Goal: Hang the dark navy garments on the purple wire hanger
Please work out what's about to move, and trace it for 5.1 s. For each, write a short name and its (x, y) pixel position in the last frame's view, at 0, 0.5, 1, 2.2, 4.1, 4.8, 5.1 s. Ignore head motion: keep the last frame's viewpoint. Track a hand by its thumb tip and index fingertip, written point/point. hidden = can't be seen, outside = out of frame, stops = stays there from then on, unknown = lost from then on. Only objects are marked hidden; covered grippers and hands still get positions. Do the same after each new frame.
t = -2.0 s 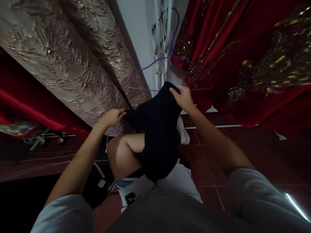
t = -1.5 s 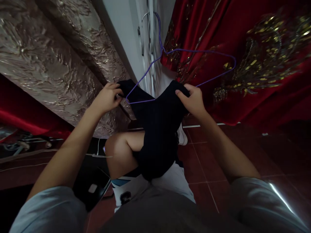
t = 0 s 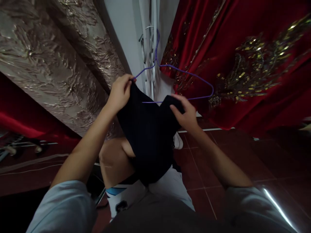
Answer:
dark navy sleeveless top: (152, 133) (165, 116) (162, 107) (139, 136) (158, 114) (153, 136) (154, 141)
purple wire hanger: (159, 70) (154, 66) (156, 67) (125, 99) (146, 59) (146, 64) (147, 65)
left hand: (133, 81)/(137, 79) (131, 74)/(130, 74) (134, 78)/(134, 75) (124, 116)/(132, 111) (144, 155)/(144, 142) (136, 200)/(136, 197) (128, 184)/(131, 177)
right hand: (173, 105)/(172, 97) (214, 74)/(197, 88) unknown

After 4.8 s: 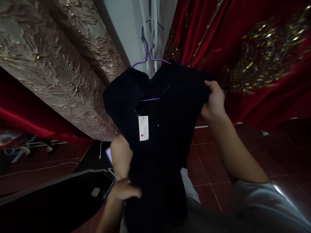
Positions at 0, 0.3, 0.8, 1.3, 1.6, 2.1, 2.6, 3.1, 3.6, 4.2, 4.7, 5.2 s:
dark navy sleeveless top: (158, 133) (159, 137) (159, 125) (159, 116) (159, 112) (160, 114) (158, 114) (158, 115) (157, 115) (154, 114) (157, 120) (163, 116)
purple wire hanger: (149, 61) (149, 62) (149, 63) (148, 67) stops
left hand: (143, 194)/(143, 191) (135, 178)/(138, 172) (146, 114)/(142, 113) (143, 121)/(145, 125) (152, 126)/(145, 122) (160, 143)/(161, 140) (160, 137)/(161, 139) (158, 138)/(162, 136) (156, 139)/(160, 137) (161, 137)/(157, 136) (155, 83)/(154, 83) unknown

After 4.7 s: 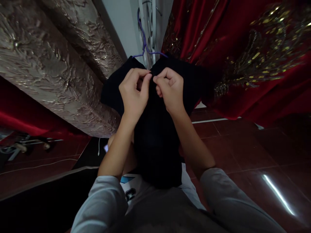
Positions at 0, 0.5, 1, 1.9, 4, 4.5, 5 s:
dark navy sleeveless top: (155, 116) (161, 113) (160, 150) (154, 130) (169, 105) (166, 114) (166, 103)
right hand: (153, 77)/(157, 85) (147, 113)/(150, 116) (151, 126)/(154, 120) (157, 90)/(157, 91) (267, 51)/(250, 45) unknown

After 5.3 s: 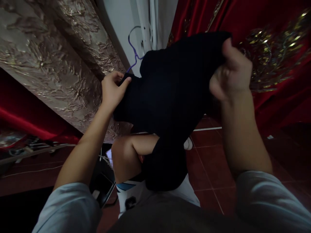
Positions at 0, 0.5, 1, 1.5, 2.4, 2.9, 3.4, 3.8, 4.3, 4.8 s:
dark navy sleeveless top: (168, 104) (143, 147) (156, 120) (158, 120) (156, 115) (155, 113) (153, 116) (161, 125) (157, 126) (161, 145)
purple wire hanger: (137, 61) (124, 104) (172, 62) (155, 67) (156, 74) stops
left hand: (130, 79)/(125, 80) (143, 96)/(141, 102) (110, 101)/(125, 104) (137, 120)/(131, 110) (158, 140)/(158, 136) (155, 139)/(155, 134) (159, 136)/(159, 137) (156, 100)/(155, 96) (110, 86)/(112, 90) (148, 109)/(147, 112)
right hand: (224, 43)/(200, 48) (155, 112)/(152, 86) (186, 96)/(196, 78) (188, 100)/(190, 73) (157, 133)/(160, 139) (156, 137)/(159, 137) (160, 92)/(159, 102) (160, 85)/(160, 96) (151, 113)/(154, 121) unknown

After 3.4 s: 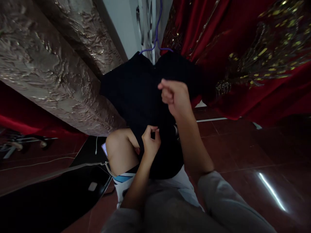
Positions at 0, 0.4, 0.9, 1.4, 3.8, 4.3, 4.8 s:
dark navy sleeveless top: (152, 107) (161, 117) (155, 118) (160, 138) (169, 110) (168, 117) (167, 107)
purple wire hanger: (156, 50) (156, 50) (156, 50) (156, 50) (152, 46) (153, 49) (158, 48)
left hand: (158, 129)/(158, 130) (155, 88)/(154, 82) (99, 71)/(102, 76) (145, 100)/(145, 103) (131, 66)/(130, 71) (127, 66)/(129, 70) (120, 77)/(119, 79)
right hand: (160, 78)/(159, 91) (161, 68)/(160, 83) (149, 104)/(152, 112) unknown

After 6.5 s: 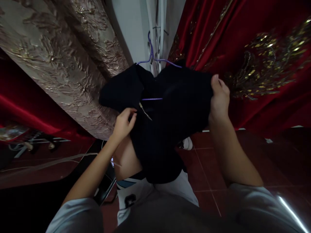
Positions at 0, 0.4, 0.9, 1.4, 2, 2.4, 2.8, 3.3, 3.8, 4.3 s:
dark navy sleeveless top: (163, 116) (162, 118) (164, 113) (158, 109) (161, 114) (162, 113) (158, 115) (161, 121) (160, 125) (157, 146)
purple wire hanger: (153, 62) (154, 68) (156, 70) stops
left hand: (136, 116)/(137, 114) (152, 110)/(150, 112) (150, 128)/(148, 134) (150, 135)/(147, 141) (172, 127)/(169, 135) (161, 135)/(163, 132) (163, 134)/(164, 135) (156, 92)/(152, 88) (111, 87)/(114, 94) (157, 107)/(156, 107)
right hand: (215, 71)/(208, 77) (213, 81)/(204, 89) (163, 133)/(167, 131) (158, 120)/(163, 104) (168, 130)/(165, 135) (168, 133)/(168, 136) (164, 105)/(161, 111) (162, 83)/(159, 93) (147, 112)/(151, 119) (148, 120)/(150, 112)

